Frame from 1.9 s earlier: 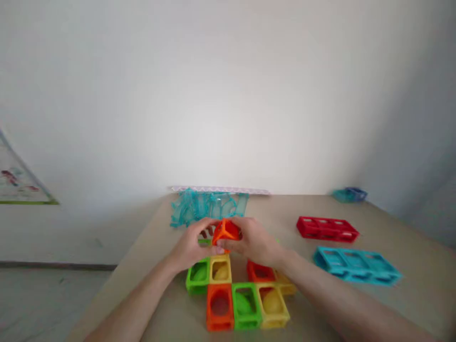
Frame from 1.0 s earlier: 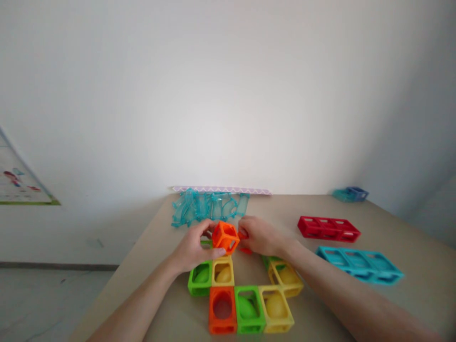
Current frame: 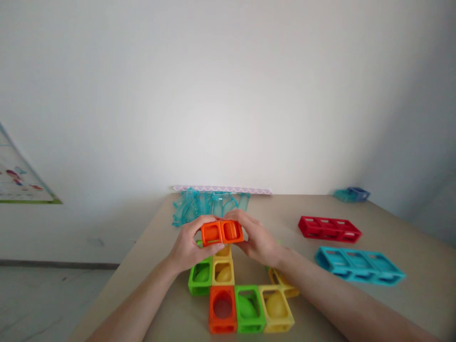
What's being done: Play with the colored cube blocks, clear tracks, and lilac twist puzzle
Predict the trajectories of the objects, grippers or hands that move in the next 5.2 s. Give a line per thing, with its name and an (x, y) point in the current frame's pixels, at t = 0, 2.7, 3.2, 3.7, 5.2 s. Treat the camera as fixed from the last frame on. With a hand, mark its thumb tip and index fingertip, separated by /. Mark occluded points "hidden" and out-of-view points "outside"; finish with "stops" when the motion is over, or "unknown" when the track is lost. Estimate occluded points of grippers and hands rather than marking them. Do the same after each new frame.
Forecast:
orange cube block: (212, 233) (208, 232) (208, 232) (208, 233) (199, 222)
orange cube block: (232, 231) (230, 228) (230, 228) (230, 229) (216, 216)
orange cube block: (223, 310) (223, 310) (223, 310) hidden (239, 216)
left hand: (221, 244)/(219, 223) (221, 241)/(215, 220) (222, 241)/(215, 220) (223, 241)/(217, 220) (213, 228)/(206, 211)

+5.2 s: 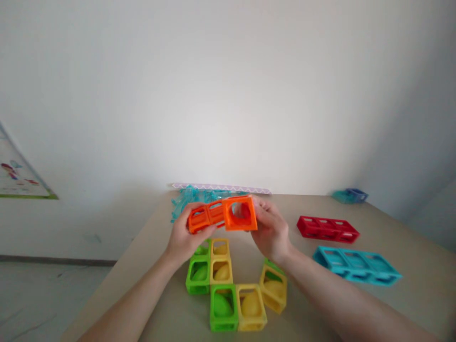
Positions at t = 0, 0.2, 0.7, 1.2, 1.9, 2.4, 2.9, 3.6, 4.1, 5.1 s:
orange cube block: (199, 219) (184, 215) (186, 217) (195, 224) (196, 223) (198, 225) (198, 225) (195, 217) (196, 225) hidden
orange cube block: (216, 214) (205, 209) (206, 213) (216, 221) (215, 214) (217, 216) (217, 217) (217, 214) (218, 218) hidden
orange cube block: (239, 214) (240, 209) (227, 209) (237, 218) (234, 206) (236, 210) (237, 212) (238, 209) (241, 212) hidden
left hand: (213, 226)/(206, 209) (198, 214)/(191, 200) (202, 221)/(194, 203) (210, 231)/(207, 212) (211, 226)/(205, 208) (211, 227)/(208, 210) (211, 228)/(207, 211) (211, 227)/(197, 198) (211, 229)/(207, 213) (207, 227)/(205, 206)
right hand: (251, 201)/(250, 220) (248, 194)/(244, 210) (225, 221)/(223, 208) (232, 229)/(235, 204) (230, 220)/(236, 199) (227, 216)/(234, 203) (228, 215)/(232, 211) (230, 222)/(237, 205) (229, 225)/(235, 209) unknown

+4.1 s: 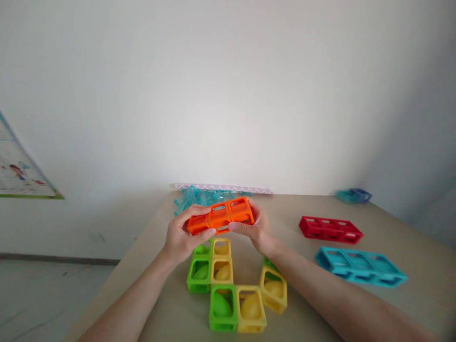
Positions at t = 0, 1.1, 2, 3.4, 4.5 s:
orange cube block: (197, 224) hidden (353, 293) stops
orange cube block: (219, 218) hidden hidden (381, 294) (381, 294)
orange cube block: (242, 212) hidden hidden (413, 299) (413, 299)
green cube block: (269, 263) (269, 263) (269, 263) (269, 263) (260, 249)
yellow cube block: (274, 290) (274, 290) (274, 290) (274, 290) (265, 271)
left hand: (213, 229)/(209, 213) (208, 227)/(206, 206) (205, 224)/(201, 206) (206, 224)/(202, 206) (220, 244)/(227, 242)

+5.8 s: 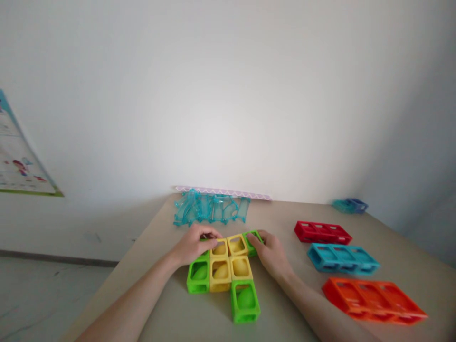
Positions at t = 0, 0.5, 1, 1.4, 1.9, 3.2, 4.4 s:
green cube block: (245, 301) (243, 297) (241, 301) (240, 290) (243, 285) (277, 298) (277, 298)
green cube block: (253, 241) (248, 245) (246, 247) (248, 244) (251, 251) hidden hidden
green cube block: (199, 276) (197, 279) (196, 286) (196, 283) (199, 280) (207, 279) (214, 287)
yellow cube block: (241, 269) (237, 265) (235, 269) (232, 261) (234, 257) (237, 263) (249, 274)
yellow cube block: (237, 246) (232, 245) (231, 248) (228, 242) (227, 240) (228, 240) (235, 240)
yellow cube block: (220, 274) (218, 273) (217, 278) (217, 272) (218, 269) (223, 265) (233, 277)
left hand: (219, 242)/(223, 242) (211, 242)/(227, 240) (211, 250)/(226, 249) (209, 247)/(223, 245) (210, 243)/(222, 243) (210, 245)/(224, 239) (226, 254)/(231, 241)
right hand: (248, 233)/(249, 242) (247, 235)/(251, 249) (242, 241)/(236, 238) (241, 244)/(241, 239) (244, 240)/(244, 247) (235, 272)/(234, 271) (239, 290)/(240, 285)

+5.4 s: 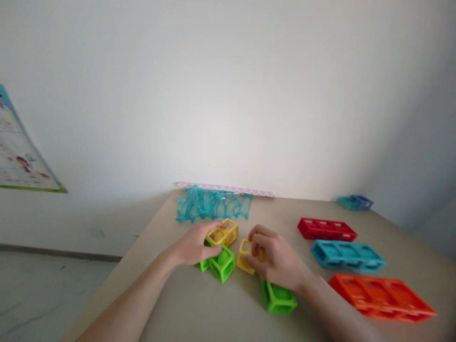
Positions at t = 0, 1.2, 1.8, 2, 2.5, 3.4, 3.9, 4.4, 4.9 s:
green cube block: (279, 297) (279, 297) (279, 297) (279, 297) (279, 297) (279, 297) (279, 297) (269, 289) (252, 282)
green cube block: hidden hidden (302, 258) hidden hidden hidden hidden hidden (260, 249)
green cube block: (222, 263) (222, 257) (225, 265) (226, 268) (234, 273) (222, 277) (210, 268) (211, 270) (212, 289)
green cube block: (204, 261) (222, 271) hidden hidden hidden hidden (218, 255) (222, 261) (226, 284)
yellow cube block: hidden hidden hidden (267, 263) (267, 263) (267, 263) (264, 261) (258, 263) (246, 256)
yellow cube block: (229, 231) (231, 220) (233, 220) (231, 222) (234, 226) (221, 231) (209, 218) (211, 219) (222, 232)
yellow cube block: (247, 256) (255, 263) (253, 249) (260, 233) (255, 228) (243, 233) (228, 213) (230, 215) (243, 232)
yellow cube block: (216, 237) (228, 236) (230, 238) (230, 240) (234, 245) (220, 240) (213, 237) (216, 239) (223, 256)
left hand: (220, 249)/(227, 228) (224, 244)/(224, 225) (227, 253)/(226, 223) (223, 255)/(224, 226) (230, 246)/(229, 223) (231, 252)/(231, 222) (224, 225)/(221, 217) (225, 225)/(226, 220) (235, 243)/(242, 231)
right hand: (249, 254)/(256, 258) (264, 256)/(245, 239) (251, 246)/(247, 233) (259, 230)/(256, 224) (251, 240)/(255, 217) (258, 248)/(257, 216) (258, 256)/(254, 253) (257, 249)/(263, 259) (245, 244)/(247, 245)

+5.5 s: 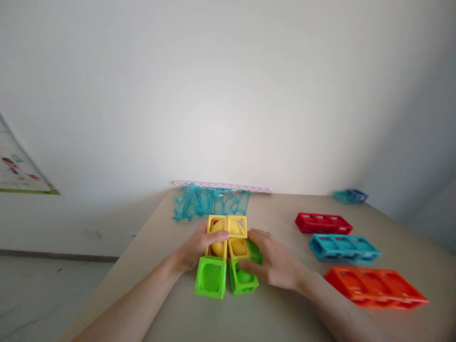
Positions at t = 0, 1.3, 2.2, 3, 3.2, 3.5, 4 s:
green cube block: (243, 277) (246, 259) (251, 267) (249, 269) (250, 265) hidden hidden
green cube block: (255, 252) (266, 272) (263, 251) (265, 249) stops
green cube block: (211, 278) (213, 275) (209, 285) (215, 275) (218, 276) (225, 281) (227, 285)
yellow cube block: (239, 250) (234, 238) (232, 244) (225, 229) (226, 229) (228, 227) (228, 222)
yellow cube block: (217, 226) (210, 220) (212, 223) (202, 216) (202, 218) (202, 217) (196, 215)
yellow cube block: (237, 227) (230, 217) (232, 222) (222, 209) (222, 210) (221, 208) (215, 204)
yellow cube block: (217, 250) (213, 242) (213, 247) (210, 239) (212, 241) (211, 242) (207, 235)
left hand: (230, 234)/(234, 224) (224, 226)/(219, 217) (224, 232)/(216, 219) (218, 226)/(203, 213) (220, 229)/(201, 215) (219, 223)/(204, 213) (213, 215)/(212, 208)
right hand: (242, 261)/(244, 248) (248, 248)/(260, 259) (252, 246)/(250, 247) (247, 261)/(244, 265) (242, 278)/(229, 252) (229, 288)/(234, 282) (232, 293)/(229, 287)

